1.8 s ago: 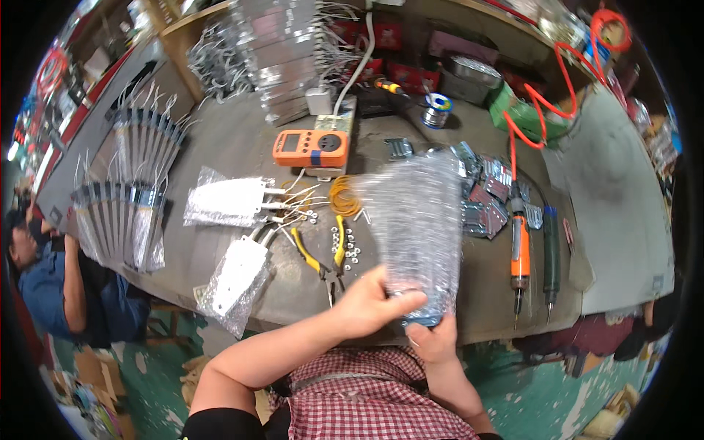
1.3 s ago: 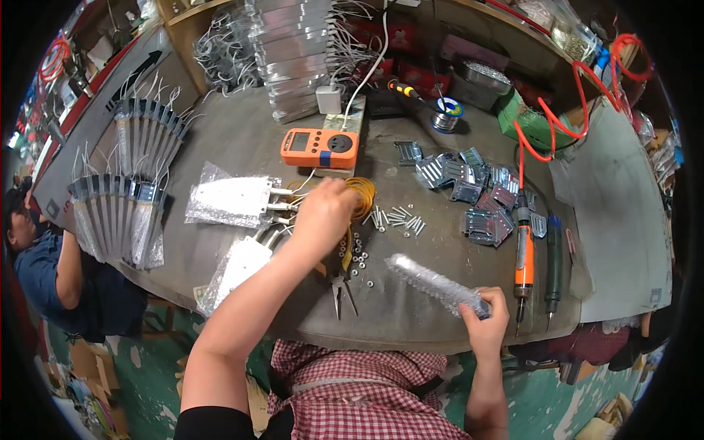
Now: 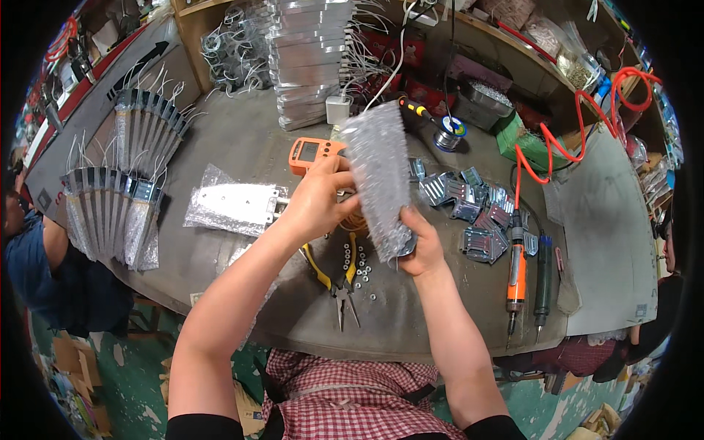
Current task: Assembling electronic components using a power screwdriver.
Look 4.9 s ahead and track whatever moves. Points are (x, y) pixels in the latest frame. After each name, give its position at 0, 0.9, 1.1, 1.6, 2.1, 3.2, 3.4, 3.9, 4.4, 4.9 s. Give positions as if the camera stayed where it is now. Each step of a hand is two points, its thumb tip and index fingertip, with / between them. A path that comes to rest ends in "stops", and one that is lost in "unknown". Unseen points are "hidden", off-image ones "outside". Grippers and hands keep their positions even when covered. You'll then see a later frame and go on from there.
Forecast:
bubble-wrapped heating plate with metal bracket: (381, 181) (378, 231) (382, 226) (338, 270) (450, 227) (359, 376) (302, 331) (205, 225) (136, 216) (136, 221)
yellow rubber band: (348, 192) (317, 232) (429, 259) (424, 272) (419, 286) hidden hidden (200, 231) (139, 199) (137, 200)
ribbed metal bracket: hidden hidden hidden hidden hidden hidden hidden hidden (488, 243) (417, 299)
left hand: (358, 194)/(361, 185) (342, 263)/(346, 193) (388, 329)/(404, 294) (407, 317)/(429, 282) (320, 330)/(389, 286) (308, 371)/(361, 366) (360, 385)/(354, 355) (218, 257)/(185, 219) (150, 231)/(125, 233) (265, 298)/(242, 255)
right hand: (406, 209)/(387, 193) (406, 266)/(408, 244) (413, 272)/(421, 252) (384, 297)/(393, 273) (440, 279)/(444, 255) (409, 374)/(405, 351) (370, 381)/(365, 364) (479, 240)/(487, 221) (496, 239)/(496, 237) (426, 292)/(427, 287)

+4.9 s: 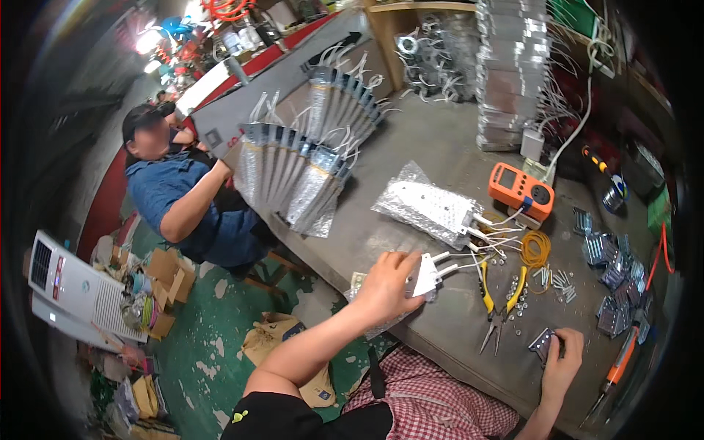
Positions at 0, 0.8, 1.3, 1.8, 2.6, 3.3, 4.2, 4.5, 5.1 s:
bubble-wrapped white heating plate with wires: (405, 288) (464, 362) (483, 393) (490, 364) (497, 361) (477, 348) (522, 384) (588, 358) (576, 399)
ribbed metal bracket: (543, 344) (548, 345) (511, 366) (499, 332) (505, 321) (482, 299) (543, 327) (597, 333) hidden
silver screw: hidden hidden hidden (566, 293) (517, 337) hidden hidden hidden hidden
left hand: (419, 299)/(416, 253) (484, 352)/(499, 335) (499, 382)/(506, 377) (490, 336)/(499, 349) (497, 331)/(509, 335) (471, 316)/(488, 314) (528, 353)/(532, 330) (587, 363)/(599, 313) (549, 345)/(564, 335)
right hand: (553, 341)/(556, 336) (555, 340)/(560, 332) (532, 363)/(539, 355) (568, 303)/(569, 297) (522, 345)/(526, 335) (527, 311)/(525, 300) (527, 365)/(544, 340) (566, 366)/(602, 340) (577, 403)/(595, 372)

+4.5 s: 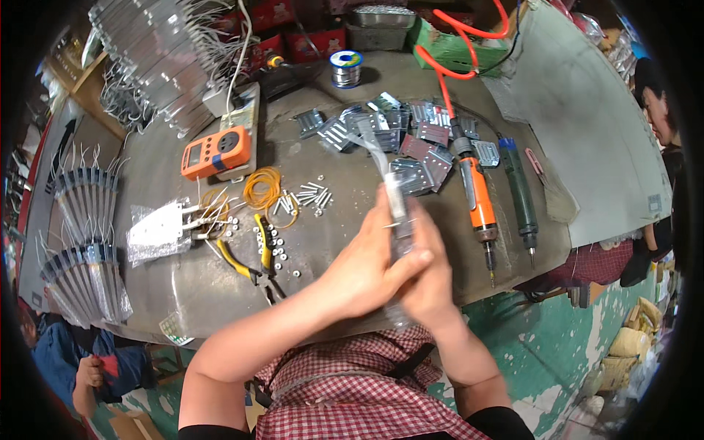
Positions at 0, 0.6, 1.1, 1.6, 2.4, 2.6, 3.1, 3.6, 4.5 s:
bubble-wrapped white heating plate with wires: (399, 247) (447, 284) (357, 328) (352, 334) (346, 342) (338, 340) (341, 342) (339, 337) (334, 336)
ribbed metal bracket: (403, 209) hidden hidden hidden (354, 283) (347, 284) (351, 292) (341, 290) (335, 291)
ribbed metal bracket: hidden (369, 269) (331, 282) (321, 292) (347, 284) (339, 285) (339, 290) (333, 290) (326, 291)
orange pneumatic screwdriver: (476, 196) (476, 196) (476, 196) (476, 196) (476, 196) (476, 196) (497, 239) (457, 285) (452, 285)
left hand: (413, 247)/(386, 189) (355, 260)/(366, 237) (315, 276)/(317, 255) (312, 285)/(313, 262) (347, 304)/(334, 296) (339, 296)/(334, 298) (343, 304)/(338, 304) (329, 304)/(326, 306) (301, 293)/(306, 281)
right hand: (394, 265)/(416, 211) (455, 284)/(454, 238) (374, 332)/(353, 280) unknown

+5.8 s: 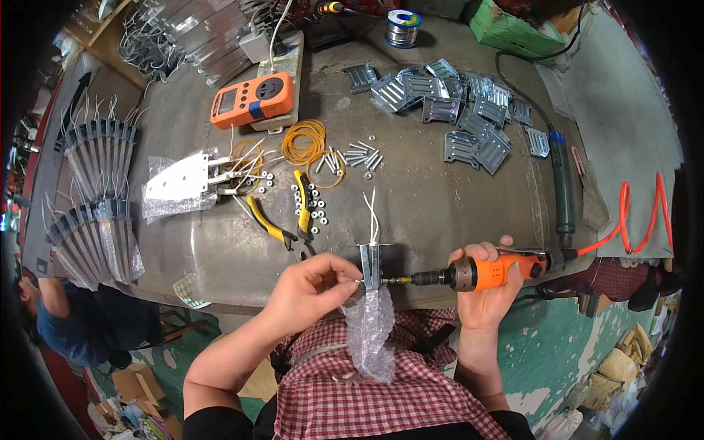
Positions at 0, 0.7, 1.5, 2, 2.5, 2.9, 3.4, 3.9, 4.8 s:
orange pneumatic screwdriver: (495, 271) (493, 270) (489, 270) (487, 265) (489, 260) (515, 209) (504, 190) stops
dark green electric screwdriver: (562, 187) (562, 187) (562, 187) (562, 187) (562, 187) (562, 187) (560, 189) (513, 269) (494, 266)
left hand: (352, 287)/(355, 274) (358, 292)/(364, 276) (377, 299)/(356, 278) (380, 302)/(354, 284) (366, 286)/(355, 287) (349, 284)/(338, 291) (350, 280)/(337, 290) (362, 280)/(351, 289) (361, 283)/(348, 290)
right hand: (520, 267)/(508, 240) (521, 265)/(507, 238) (511, 268)/(499, 239) (509, 267)/(500, 240) (512, 263)/(496, 230) (509, 204)/(501, 197) (552, 199)/(566, 187) (554, 265)/(537, 229) (535, 259)/(519, 235)

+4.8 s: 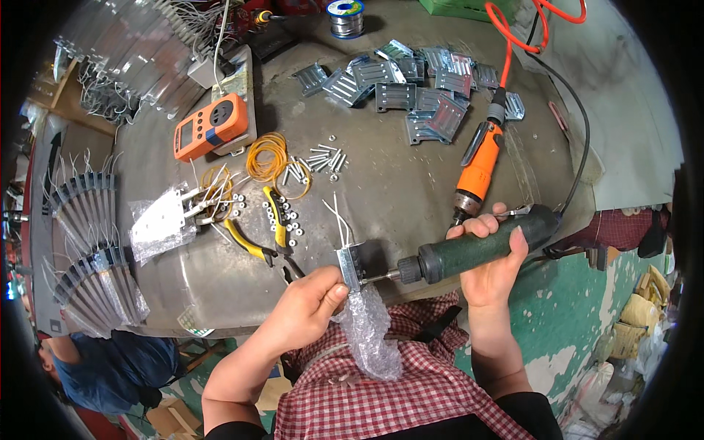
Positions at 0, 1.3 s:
bubble-wrapped white heating plate with wires: (365, 316) (344, 324)
ribbed metal bracket: (354, 266) (335, 273)
ribbed metal bracket: (344, 268) (327, 275)
yellow-handled pliers: (272, 244) (255, 290)
left hand: (345, 287)/(335, 296) (271, 321)/(279, 275)

